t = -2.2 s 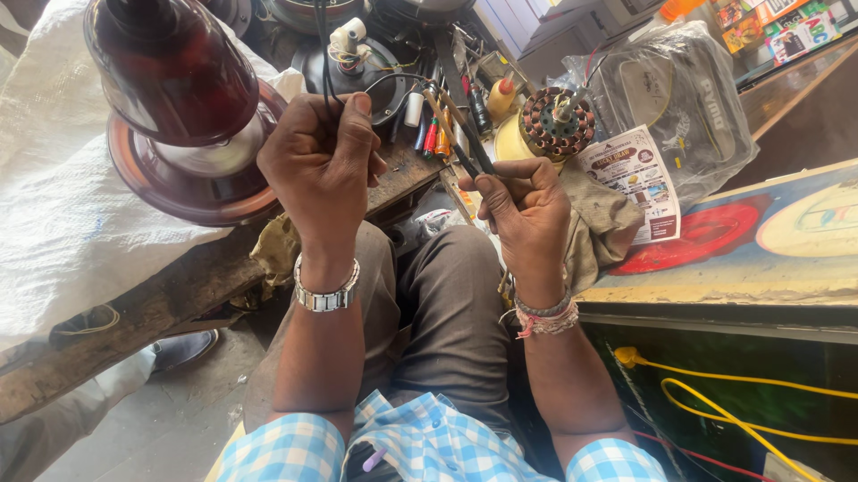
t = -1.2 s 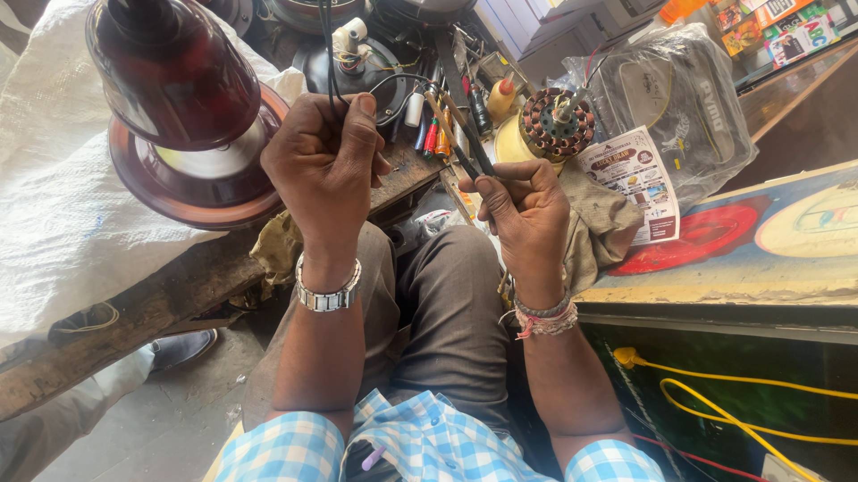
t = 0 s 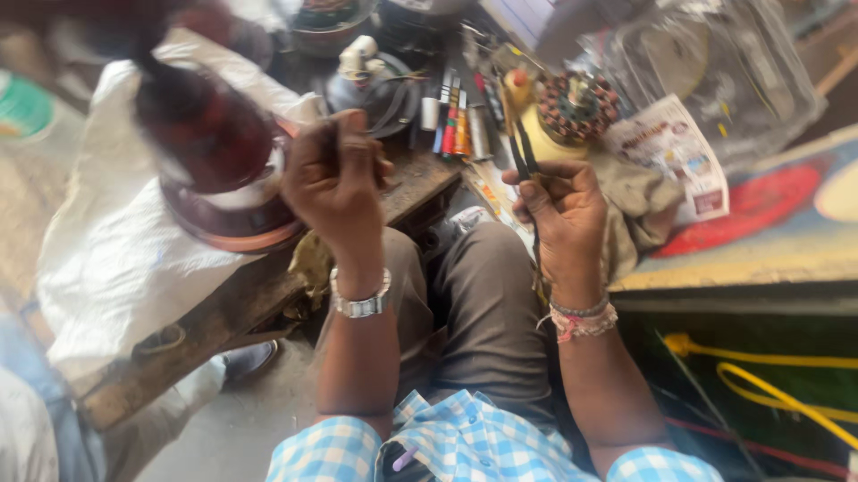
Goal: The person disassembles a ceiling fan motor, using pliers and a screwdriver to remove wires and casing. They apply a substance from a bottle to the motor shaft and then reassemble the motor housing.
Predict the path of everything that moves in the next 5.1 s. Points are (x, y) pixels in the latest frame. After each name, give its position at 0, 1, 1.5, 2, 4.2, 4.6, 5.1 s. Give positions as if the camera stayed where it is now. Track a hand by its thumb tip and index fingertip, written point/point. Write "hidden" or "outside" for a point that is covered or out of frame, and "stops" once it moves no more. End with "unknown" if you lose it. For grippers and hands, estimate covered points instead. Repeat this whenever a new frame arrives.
maroon ceiling fan motor with rod and canopy: (228, 185) (228, 185) (228, 185) (228, 185) (349, 145) (406, 172) (412, 171)
soldering iron: (521, 147) (586, 311) (542, 237) (592, 251) (612, 184) stops
left hand: (358, 111)/(361, 118) (597, 346)/(598, 342) (581, 301)/(576, 308) (600, 305)/(592, 310) unknown
right hand: (530, 172)/(543, 157) (645, 385)/(692, 355) outside (581, 363)/(618, 335) (438, 124)/(356, 111) (445, 138)/(369, 132) (461, 143)/(394, 129)

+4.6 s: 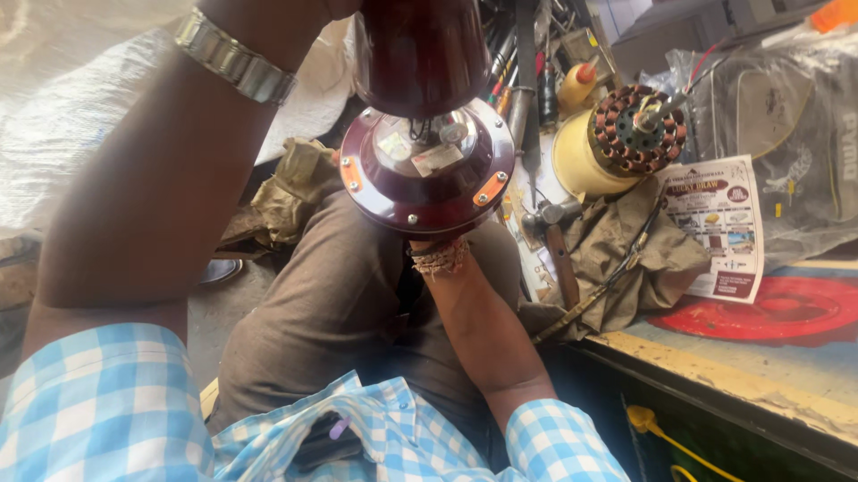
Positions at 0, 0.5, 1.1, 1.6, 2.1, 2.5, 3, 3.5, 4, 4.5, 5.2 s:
maroon ceiling fan motor with rod and canopy: (424, 147) (435, 148) (387, 150) (327, 161) (302, 152) (310, 157) (308, 152) stops
blue-handled long-nose pliers: hidden hidden hidden hidden hidden hidden (456, 85) (456, 85) (456, 85) (456, 85) (454, 61)
white cylindrical capacitor: (466, 87) (466, 87) (466, 87) (466, 87) (466, 87) (466, 87) (466, 87) (466, 87) (474, 66) (538, 70) (518, 61)
right hand: (479, 127)/(394, 89) (495, 138)/(424, 95) (448, 126)/(378, 97) (429, 122)/(377, 112) (385, 151)/(383, 113) (391, 156)/(394, 127) (514, 149)/(521, 140) (459, 133)/(467, 119) (488, 89)/(491, 68) (559, 73)/(560, 69) (432, 119)/(461, 107)

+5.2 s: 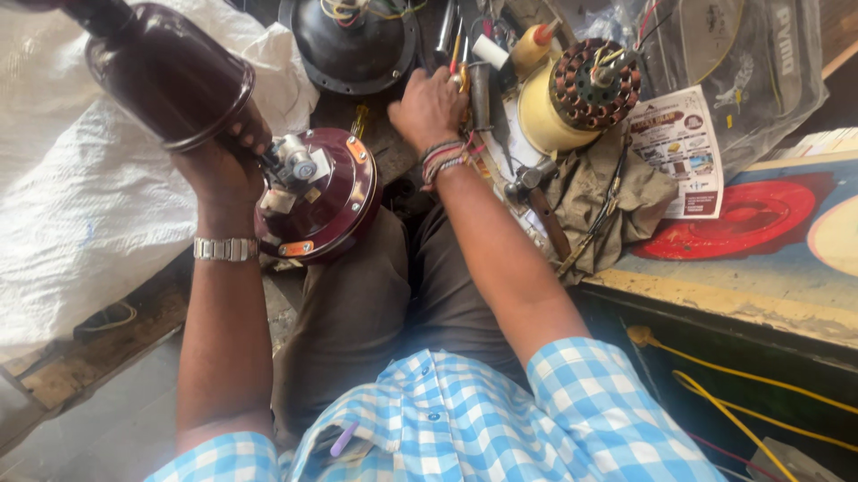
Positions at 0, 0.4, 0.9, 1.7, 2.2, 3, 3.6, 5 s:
blue-handled long-nose pliers: (414, 54) (445, 99) (385, 171) (363, 133) stops
steel tube: (480, 96) (480, 96) (480, 96) (480, 96) (447, 69) stops
left hand: (181, 95)/(227, 110) (207, 91)/(234, 102) (172, 96)/(180, 58) (174, 103)/(228, 92) (165, 110)/(222, 143) (187, 102)/(224, 121) (208, 99)/(232, 115) (199, 93)/(229, 89)
right hand: (398, 104)/(422, 84) (479, 112)/(465, 118) (396, 196)/(399, 176) (482, 20)/(497, 12) (427, 120)/(436, 76) (479, 85)/(483, 82) (473, 84)/(485, 83) (505, 78)/(507, 80)

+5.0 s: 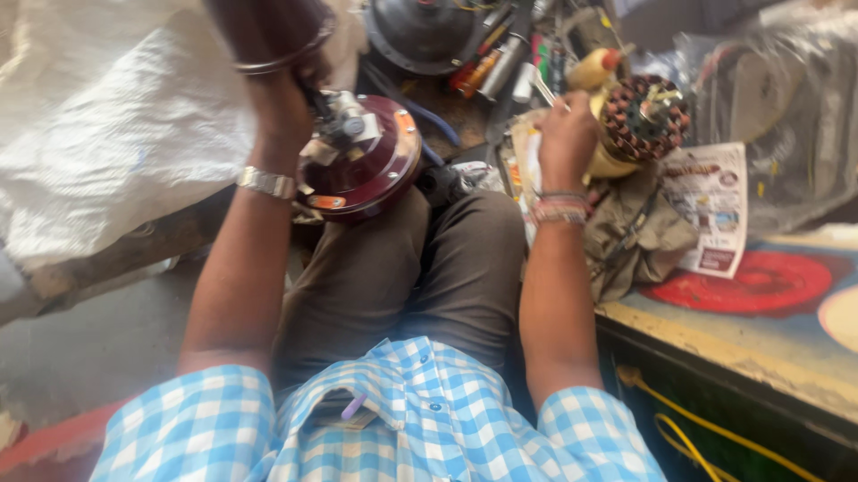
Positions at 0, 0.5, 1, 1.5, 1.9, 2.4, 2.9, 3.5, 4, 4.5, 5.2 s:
small steel spanner: (547, 91) (366, 116) (443, 79) (458, 65) (360, 111) (361, 115) (369, 76) (357, 112) (361, 116) (365, 119) (429, 114)
left hand: (267, 31)/(295, 36) (310, 41)/(313, 67) (307, 40)/(317, 68) (304, 41)/(316, 64) (311, 43)/(324, 58) (304, 42)/(318, 70) (309, 38)/(331, 60) (318, 51)/(328, 71) (316, 42)/(335, 61) (323, 43)/(338, 57) (306, 24)/(314, 5)
right hand: (556, 95)/(557, 97) (389, 134)/(392, 121) (460, 86)/(467, 74) (478, 72)/(482, 72) (381, 138)/(382, 118) (357, 153)/(358, 125) (375, 54)/(378, 48) (360, 138)/(361, 124) (357, 72)/(362, 37) (387, 136)/(392, 126) (365, 60)/(376, 25)

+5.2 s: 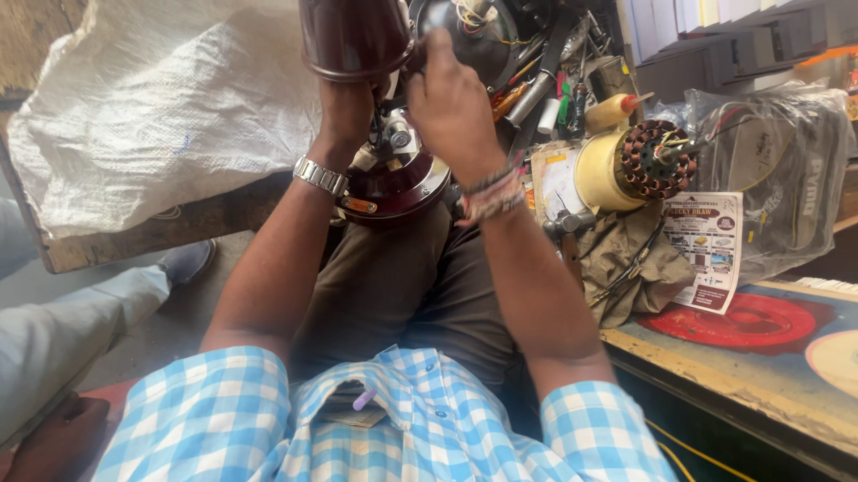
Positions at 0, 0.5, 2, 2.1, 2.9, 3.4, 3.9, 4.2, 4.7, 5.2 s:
blue-handled long-nose pliers: (451, 130) (451, 130) (271, 174) (261, 170) (303, 180) (309, 164) (306, 148) (313, 158) (321, 170) (322, 179)
small steel spanner: (462, 135) (489, 136) (514, 187) (507, 188) (491, 201) (489, 199) (486, 196) (483, 181) (473, 167) (475, 171)
left hand: (360, 39)/(370, 23) (347, 69)/(361, 62) (298, 209)/(273, 189) (287, 201)/(261, 183) (276, 213)/(299, 206) (284, 191)/(304, 182) (283, 174)/(306, 161) (302, 185)/(318, 173) (305, 209)/(325, 202) (309, 218)/(323, 216)
right hand: (413, 78)/(429, 48) (491, 154)/(482, 144) (492, 225)/(490, 197) (485, 227)/(483, 200) (473, 237)/(471, 212) (472, 236)/(470, 211) (469, 234)/(469, 208) (470, 219)/(466, 195) (463, 208)/(458, 183) (465, 213)/(461, 188)

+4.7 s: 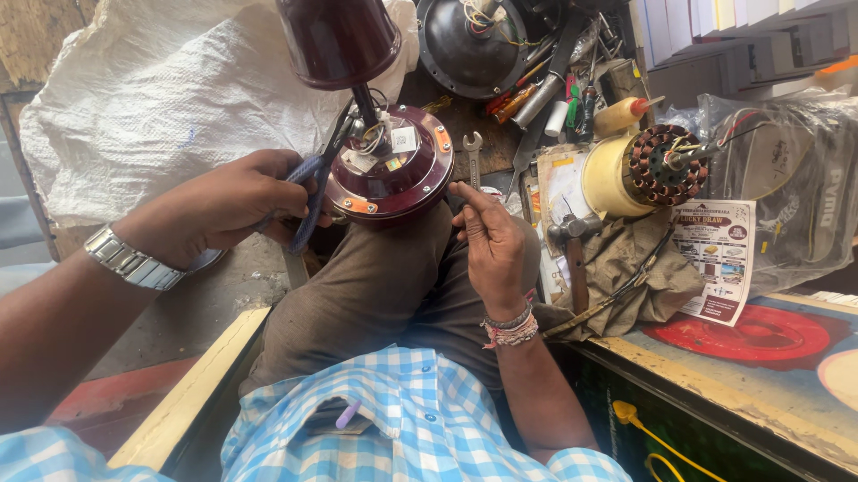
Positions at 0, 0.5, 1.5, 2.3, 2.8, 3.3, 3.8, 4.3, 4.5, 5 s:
blue-handled long-nose pliers: (322, 166) (323, 174) (315, 164) (307, 155) (305, 158) (306, 157) (307, 157) (307, 162) (310, 158) (311, 157)
small steel spanner: (475, 166) (477, 170) (424, 107) (400, 93) (398, 94) (399, 95) (393, 98) (407, 92) (399, 88) (410, 93)
left hand: (303, 204)/(325, 197) (306, 212)/(321, 211) (309, 189)/(311, 179) (297, 184)/(315, 183) (298, 189)/(312, 185) (298, 188)/(316, 181) (299, 188)/(311, 184) (299, 195)/(308, 191) (302, 188)/(309, 188) (308, 190)/(324, 180)
right hand: (463, 207)/(459, 182) (465, 212)/(462, 186) (445, 96)/(445, 94) (409, 72)/(408, 66) (408, 74)/(402, 68) (414, 84)/(412, 72) (404, 84)/(395, 74) (420, 67)/(416, 63) (414, 70)/(407, 60) (426, 71)/(421, 68)

